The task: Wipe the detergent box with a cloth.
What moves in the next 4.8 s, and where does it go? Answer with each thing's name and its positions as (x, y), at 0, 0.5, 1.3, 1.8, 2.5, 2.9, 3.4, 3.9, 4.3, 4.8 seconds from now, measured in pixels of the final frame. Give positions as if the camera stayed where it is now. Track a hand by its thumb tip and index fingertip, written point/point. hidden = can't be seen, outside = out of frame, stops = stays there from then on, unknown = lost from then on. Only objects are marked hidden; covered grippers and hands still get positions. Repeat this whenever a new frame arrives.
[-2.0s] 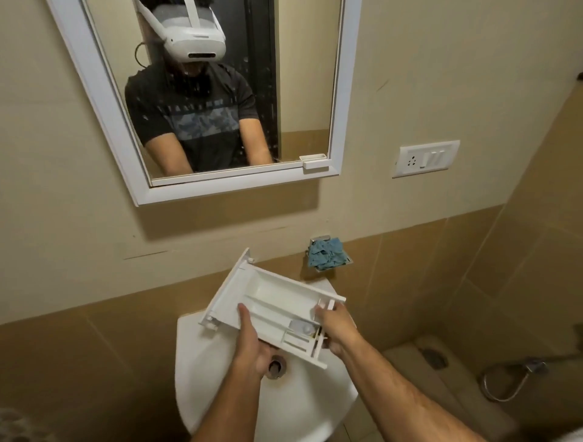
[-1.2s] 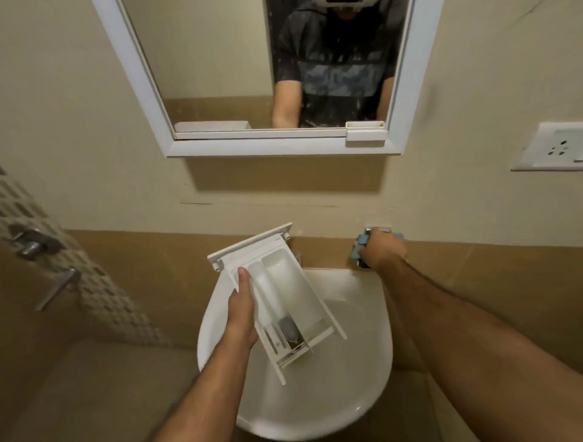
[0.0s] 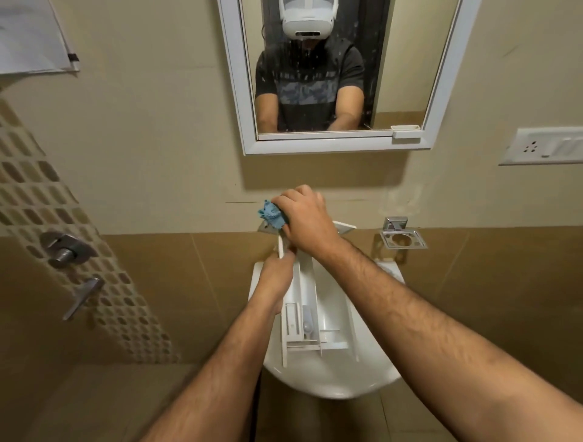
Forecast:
white plastic detergent drawer: (312, 292) (327, 273) (333, 259) (337, 250) (330, 243) (335, 236) (334, 233) (313, 225) (305, 227) (333, 241)
blue cloth: (272, 215) (310, 207) (385, 205) (359, 196) (360, 220) (367, 198) (369, 207) (379, 251) (403, 265) (353, 186)
left hand: (295, 237)/(290, 250) (312, 239)/(295, 249) (316, 227)/(308, 235) (319, 217)/(320, 223) (309, 211)/(309, 213) (313, 203)/(313, 204) (318, 201)/(316, 206) (296, 202)/(297, 205) (286, 205)/(284, 207) (296, 208)/(301, 216)
right hand: (282, 217)/(274, 204) (314, 212)/(308, 199) (383, 207)/(376, 204) (353, 203)/(352, 189) (349, 222)/(346, 214) (354, 205)/(355, 197) (354, 209)/(360, 199) (360, 257)/(367, 247) (386, 270)/(389, 258) (350, 193)/(340, 184)

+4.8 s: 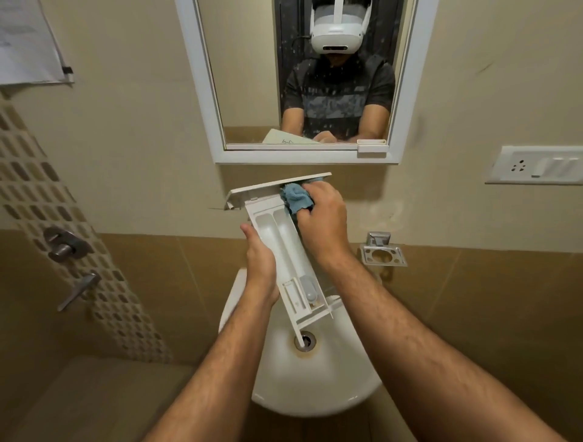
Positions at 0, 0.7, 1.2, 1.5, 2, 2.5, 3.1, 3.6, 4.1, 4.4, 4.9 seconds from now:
white plastic detergent drawer: (287, 252) (302, 254) (296, 247) (296, 247) (288, 241) (286, 237) (278, 242) (288, 253) (290, 251) (291, 248) (289, 245)
blue cloth: (296, 198) (260, 212) (261, 235) (265, 258) (275, 314) (270, 302) (286, 314) (256, 227) (259, 234) (264, 240) (283, 286)
left hand: (244, 217)/(262, 225) (276, 223)/(289, 216) (245, 213)/(279, 217) (262, 214)/(281, 234) (257, 208)/(282, 215) (247, 199)/(280, 212) (235, 206)/(266, 216) (230, 215)/(272, 212) (239, 211)/(276, 215) (242, 203)/(284, 215) (247, 196)/(290, 230)
right hand: (303, 205)/(295, 196) (264, 216)/(254, 201) (260, 240)/(254, 228) (261, 264)/(258, 254) (267, 321)/(268, 307) (265, 305)/(270, 297) (281, 314)/(287, 310) (266, 238)/(258, 222) (260, 243)/(264, 235) (259, 252)/(263, 235) (258, 275)/(267, 256)

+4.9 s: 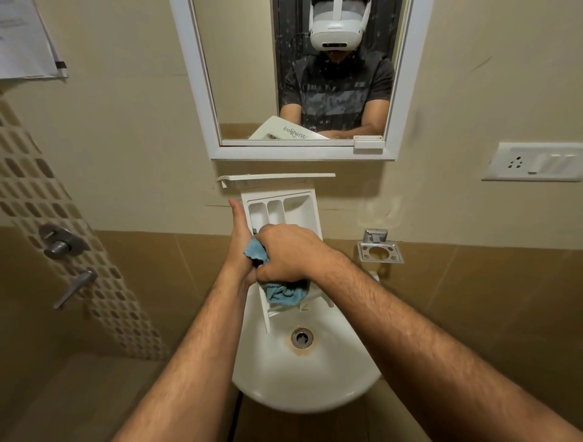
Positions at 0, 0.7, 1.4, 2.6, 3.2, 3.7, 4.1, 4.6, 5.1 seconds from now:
white plastic detergent drawer: (284, 242) (272, 242) (265, 243) (276, 252) (276, 251) (278, 252) (272, 248) (266, 246) (260, 242)
blue cloth: (278, 283) (265, 293) (279, 326) (256, 235) (254, 233) (254, 236) (258, 273) (257, 300) (272, 328)
left hand: (242, 192)/(286, 226) (227, 190)/(243, 207) (211, 199)/(235, 210) (227, 202)/(262, 214) (230, 195)/(256, 213) (237, 199)/(262, 220) (224, 205)/(229, 207) (222, 203)/(239, 211) (213, 201)/(239, 209)
right hand: (253, 271)/(262, 252) (259, 293)/(260, 279) (278, 344)/(262, 314) (274, 251)/(254, 208) (269, 245)/(258, 217) (269, 254)/(260, 220) (264, 289)/(266, 264) (270, 312)/(261, 266) (271, 334)/(268, 311)

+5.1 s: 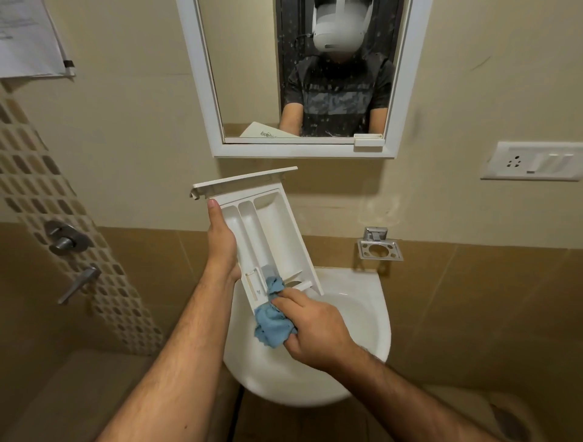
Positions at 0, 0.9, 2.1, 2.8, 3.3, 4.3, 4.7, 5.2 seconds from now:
white plastic detergent drawer: (261, 237) (271, 246) (273, 247) (269, 250) (265, 238) (265, 252) (290, 268) (288, 259)
blue cloth: (272, 321) (286, 218) (278, 215) (285, 261) (284, 249) (294, 266) (257, 217) (305, 197)
left hand: (216, 196)/(241, 205) (222, 193)/(242, 206) (237, 197)/(249, 220) (230, 205)/(243, 224) (224, 203)/(241, 206) (223, 213)/(245, 216) (253, 218)/(279, 221) (250, 210)/(273, 220)
right hand: (271, 326)/(269, 305) (291, 222)/(302, 200) (288, 222)/(282, 220) (298, 274)/(292, 273) (285, 255)/(292, 253) (295, 269)/(300, 270) (261, 224)/(268, 205) (311, 195)/(316, 192)

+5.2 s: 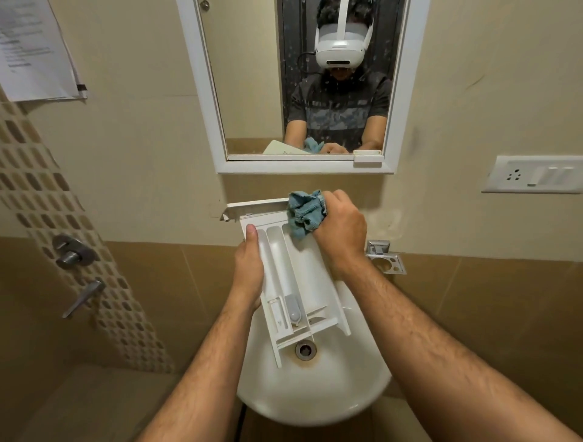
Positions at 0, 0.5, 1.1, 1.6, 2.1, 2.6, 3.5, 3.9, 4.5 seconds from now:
white plastic detergent drawer: (290, 273) (287, 275) (274, 267) (282, 266) (282, 264) (259, 248) (243, 247) stops
blue cloth: (306, 212) (348, 197) (326, 228) (304, 236) (288, 222) (289, 267) (306, 293) (321, 276) (319, 279)
left hand: (251, 226)/(274, 235) (251, 233)/(260, 230) (243, 233)/(254, 235) (258, 231)/(263, 234) (275, 244)/(271, 233) (252, 237)/(243, 231) (230, 231)/(221, 227) (234, 226)/(231, 221) (241, 236)/(249, 239)
right hand: (312, 210)/(317, 207) (346, 200)/(353, 191) (327, 230)/(325, 220) (299, 240)/(293, 231) (287, 227)/(285, 210) (287, 277)/(284, 254) (303, 296)/(299, 284) (321, 253)/(296, 275) (281, 285)/(302, 267)

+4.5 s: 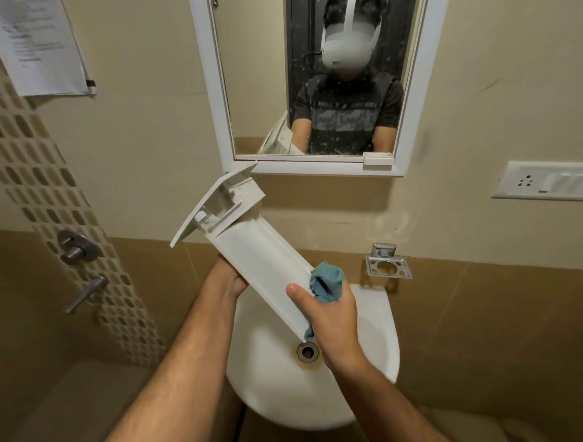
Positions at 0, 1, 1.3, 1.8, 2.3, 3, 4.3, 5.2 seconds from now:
white plastic detergent drawer: (253, 248) (257, 240) (259, 240) (264, 231) (255, 238) (258, 246) (245, 238) (243, 242)
blue cloth: (326, 283) (316, 273) (294, 213) (257, 233) (289, 285) (264, 220) (307, 278) (293, 239)
left hand: (247, 237)/(255, 240) (190, 228)/(246, 208) (198, 232)/(251, 208) (213, 226)/(253, 213) (198, 215)/(216, 218) (197, 216)/(239, 206) (186, 220)/(218, 211) (192, 214)/(224, 206)
right hand: (288, 288)/(310, 270) (292, 280)/(310, 267) (279, 217)/(300, 189) (252, 237)/(263, 221) (284, 296)/(297, 264) (261, 221)/(269, 205) (303, 285)/(306, 269) (284, 233)/(295, 240)

